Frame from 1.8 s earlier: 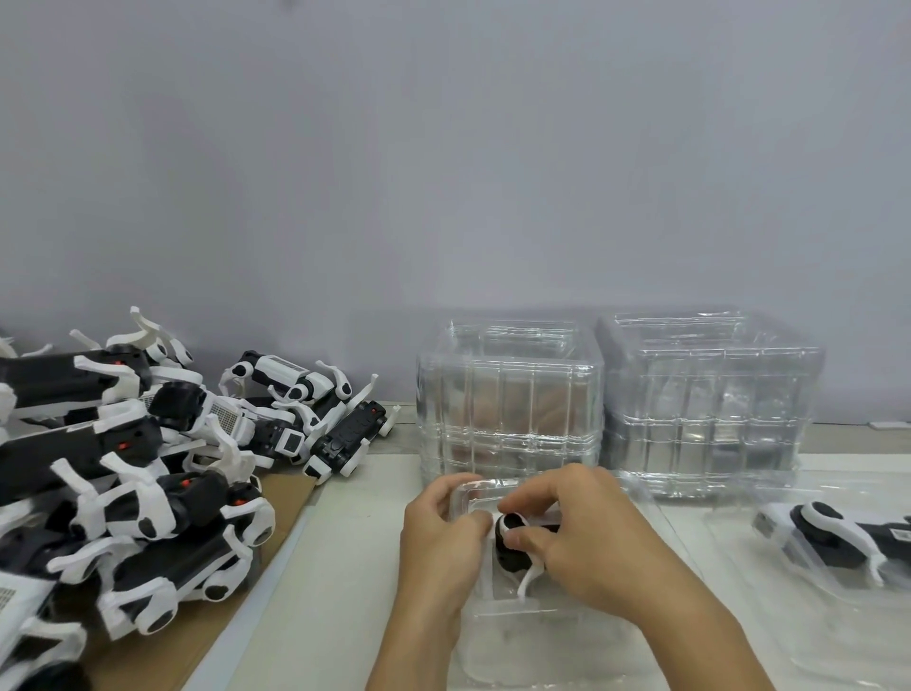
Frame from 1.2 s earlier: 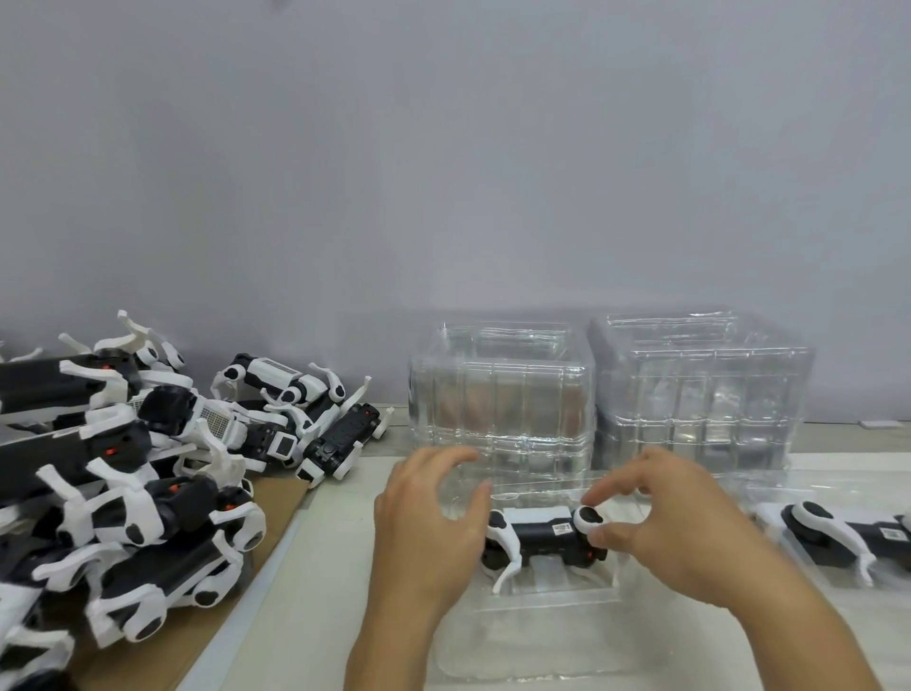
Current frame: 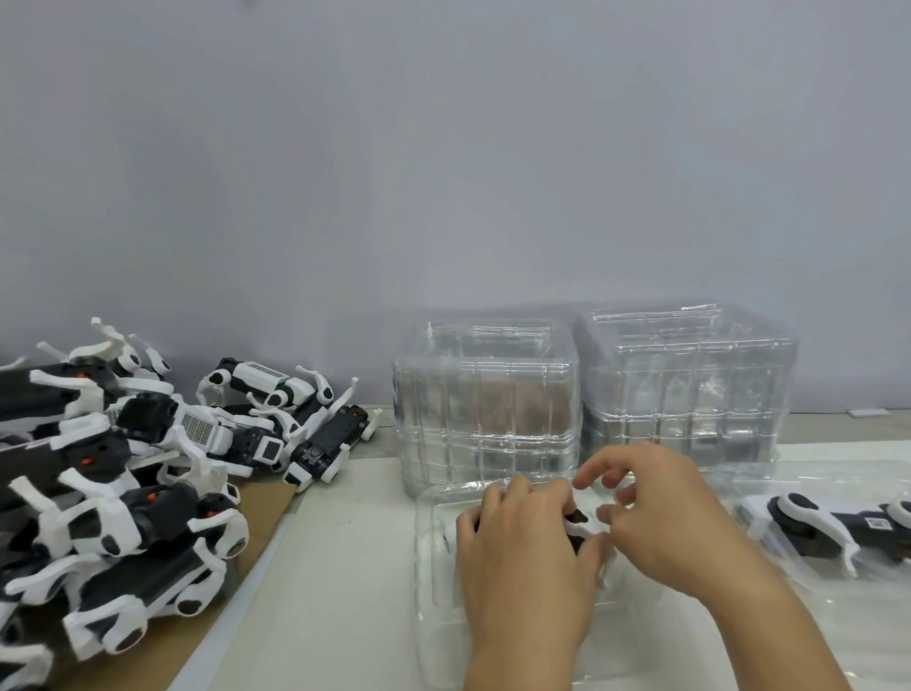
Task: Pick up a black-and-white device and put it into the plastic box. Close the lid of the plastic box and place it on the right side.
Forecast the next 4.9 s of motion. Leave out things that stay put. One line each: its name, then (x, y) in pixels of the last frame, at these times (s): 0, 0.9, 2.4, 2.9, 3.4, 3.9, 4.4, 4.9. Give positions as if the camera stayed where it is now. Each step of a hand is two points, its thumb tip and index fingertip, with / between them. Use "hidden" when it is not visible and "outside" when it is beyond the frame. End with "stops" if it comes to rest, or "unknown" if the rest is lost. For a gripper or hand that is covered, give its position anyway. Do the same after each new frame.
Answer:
black-and-white robot dog toy: (572, 531) (498, 544) (537, 545) (543, 547) (558, 516) (560, 422) (522, 382) (523, 379)
clear plastic blister tray: (541, 584) (522, 587) (538, 582) (543, 584) (560, 542) (574, 443) (533, 406) (536, 403)
left hand: (608, 509)/(580, 492) (446, 468)/(463, 474) (611, 596)/(570, 509) (598, 636)/(556, 517) (609, 614)/(564, 485) (634, 556)/(575, 420) (590, 505)/(550, 401) (591, 500)/(550, 397)
right hand: (599, 514)/(567, 492) (451, 544)/(448, 510) (566, 473)/(552, 478) (565, 468)/(551, 471) (644, 446)/(623, 426) (748, 412)/(694, 387) (606, 411)/(606, 345) (618, 406)/(623, 340)

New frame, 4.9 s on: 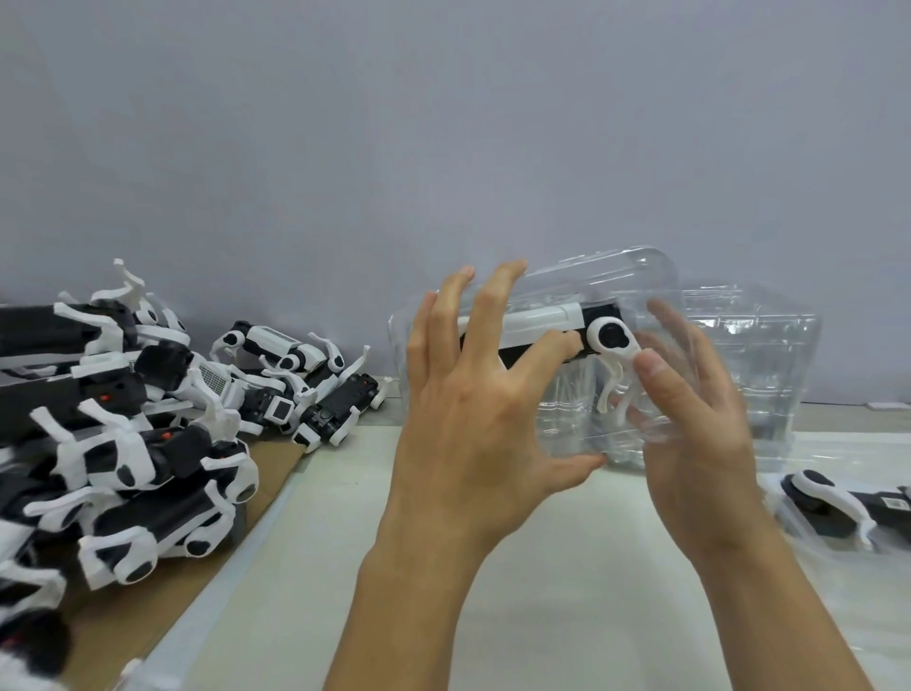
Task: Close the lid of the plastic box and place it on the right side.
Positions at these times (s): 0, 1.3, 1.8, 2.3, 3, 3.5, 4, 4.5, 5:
black-and-white robot dog toy: (541, 333) hidden hidden (413, 311) (526, 359) (524, 359) (541, 428) (627, 371) (624, 392)
clear plastic blister tray: (552, 359) (377, 323) (385, 328) (392, 332) (497, 369) (503, 376) (562, 441) (634, 399) (633, 435)
right hand: (637, 361)/(643, 301) (535, 374)/(545, 236) (494, 357)/(506, 290) (471, 378)/(460, 358) (530, 309)/(541, 263) (555, 315)/(559, 280) (613, 334)/(579, 355) (696, 331)/(675, 307) (835, 339)/(760, 370)

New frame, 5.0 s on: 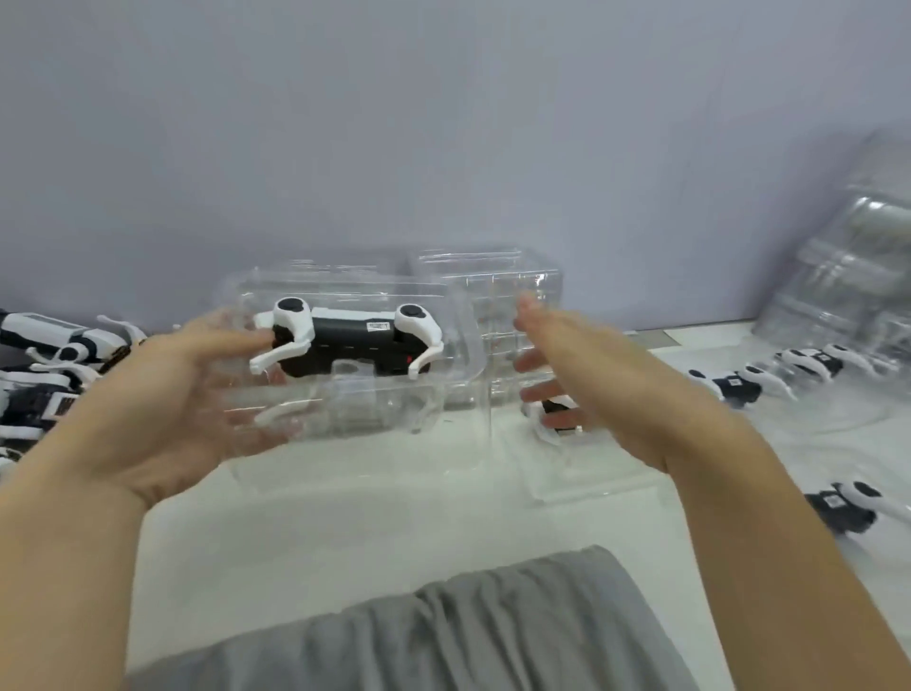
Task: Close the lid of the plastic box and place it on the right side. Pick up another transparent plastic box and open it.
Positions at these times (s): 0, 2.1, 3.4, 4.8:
black-and-white robot dog toy: (350, 339) (762, 521) (878, 493) hidden
clear plastic blister tray: (356, 370) (685, 542) (783, 495) (783, 495)
left hand: (268, 334)/(281, 306) (529, 472)/(550, 461) (537, 517)/(515, 548) (429, 458)/(439, 474)
right hand: (519, 287)/(494, 314) (619, 498)/(606, 449) (691, 531)/(676, 473) (442, 286)/(450, 277)

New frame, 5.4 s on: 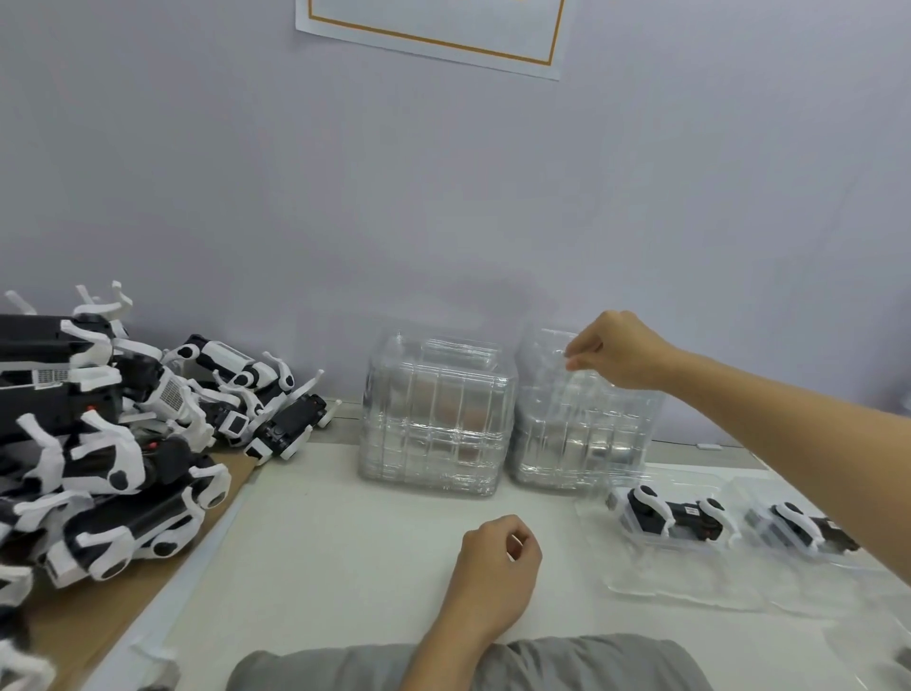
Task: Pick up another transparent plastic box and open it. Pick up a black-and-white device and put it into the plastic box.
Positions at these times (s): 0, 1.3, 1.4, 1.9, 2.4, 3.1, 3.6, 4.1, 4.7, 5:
clear plastic blister tray: (587, 370) (523, 428) (496, 450) (451, 457) (440, 545) stops
black-and-white robot dog toy: (289, 425) (289, 425) (289, 425) (289, 425) (289, 425) (302, 415) (316, 414) (318, 340) (469, 400) (516, 382)
left hand: (528, 536)/(537, 553) (382, 385)/(404, 381) (416, 403)/(419, 384) (382, 429)/(407, 415) (293, 444)/(324, 425) (318, 433)/(319, 417) (305, 412)/(306, 418) (281, 300)/(293, 325) (433, 360)/(438, 371) (408, 320)/(418, 328)
right hand: (568, 361)/(566, 354) (607, 403)/(586, 396) (589, 412)/(566, 410) (548, 438)/(510, 419) (435, 553)/(427, 519) (395, 542)/(399, 544) (387, 536)/(392, 541) (397, 528)/(398, 518) (462, 428)/(495, 361) (489, 408)/(511, 390)

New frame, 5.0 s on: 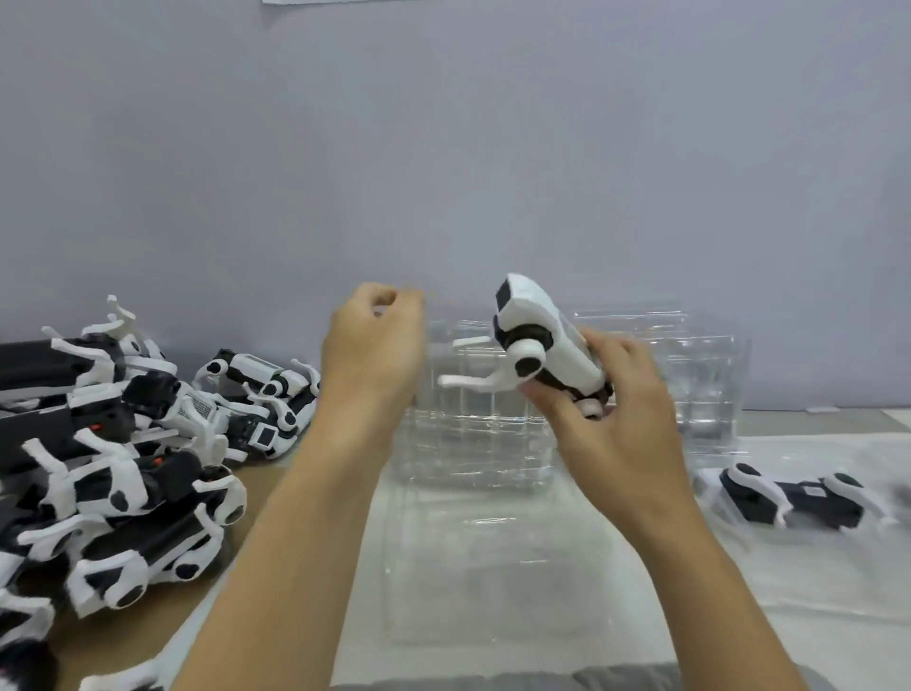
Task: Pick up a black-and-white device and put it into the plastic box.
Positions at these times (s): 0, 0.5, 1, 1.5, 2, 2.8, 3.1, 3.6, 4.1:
clear plastic blister tray: (498, 558) (498, 558) (494, 562) (480, 575) (478, 562) (475, 567) stops
black-and-white robot dog toy: (552, 349) (525, 438) (490, 445) (460, 517) (469, 523) (466, 529) stops
left hand: (408, 289)/(421, 297) (401, 530)/(389, 465) (403, 533)/(409, 472) (410, 556)/(411, 489) (415, 493)/(414, 491) (400, 495)/(413, 491) (403, 495)/(411, 490) (400, 500)/(409, 487) (409, 507)/(412, 492)
right hand: (519, 382)/(544, 358) (528, 442)/(530, 445) (498, 452)/(490, 441) (474, 520)/(468, 510) (465, 528)/(467, 539) (466, 533)/(472, 539) (465, 533)/(470, 531) (462, 533)/(465, 522) (462, 535)/(463, 522)

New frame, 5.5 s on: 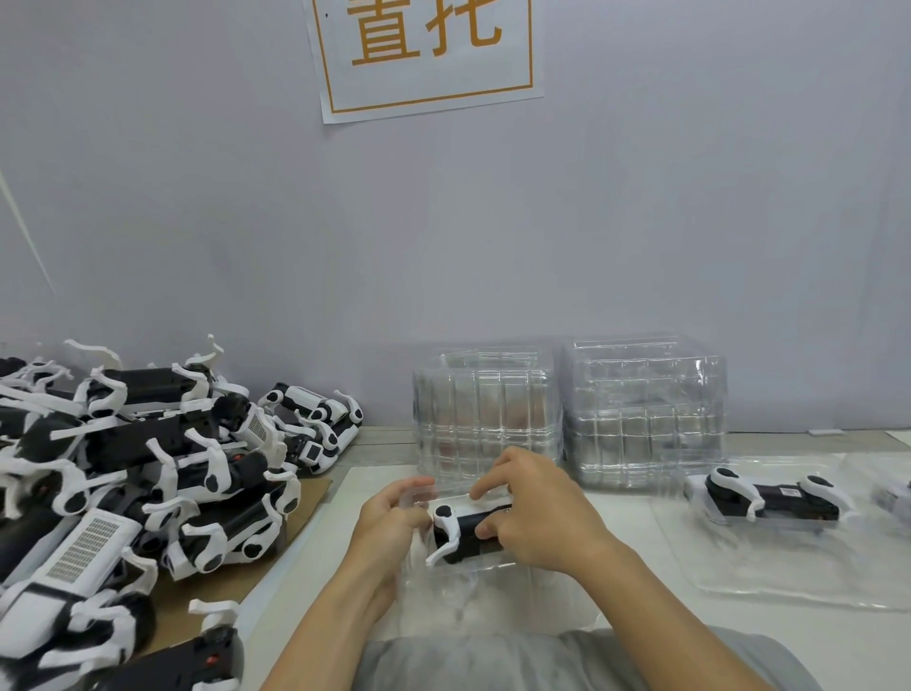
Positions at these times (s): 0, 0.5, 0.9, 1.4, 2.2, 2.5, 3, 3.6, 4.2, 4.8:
right hand: (470, 522)/(466, 489) (432, 526)/(434, 540) (431, 522)/(434, 525) (450, 516)/(450, 548) (518, 508)/(520, 496) (516, 506)/(526, 497) (469, 495)/(466, 455) (433, 530)/(420, 510) (510, 510)/(518, 508) (492, 499)/(480, 481)

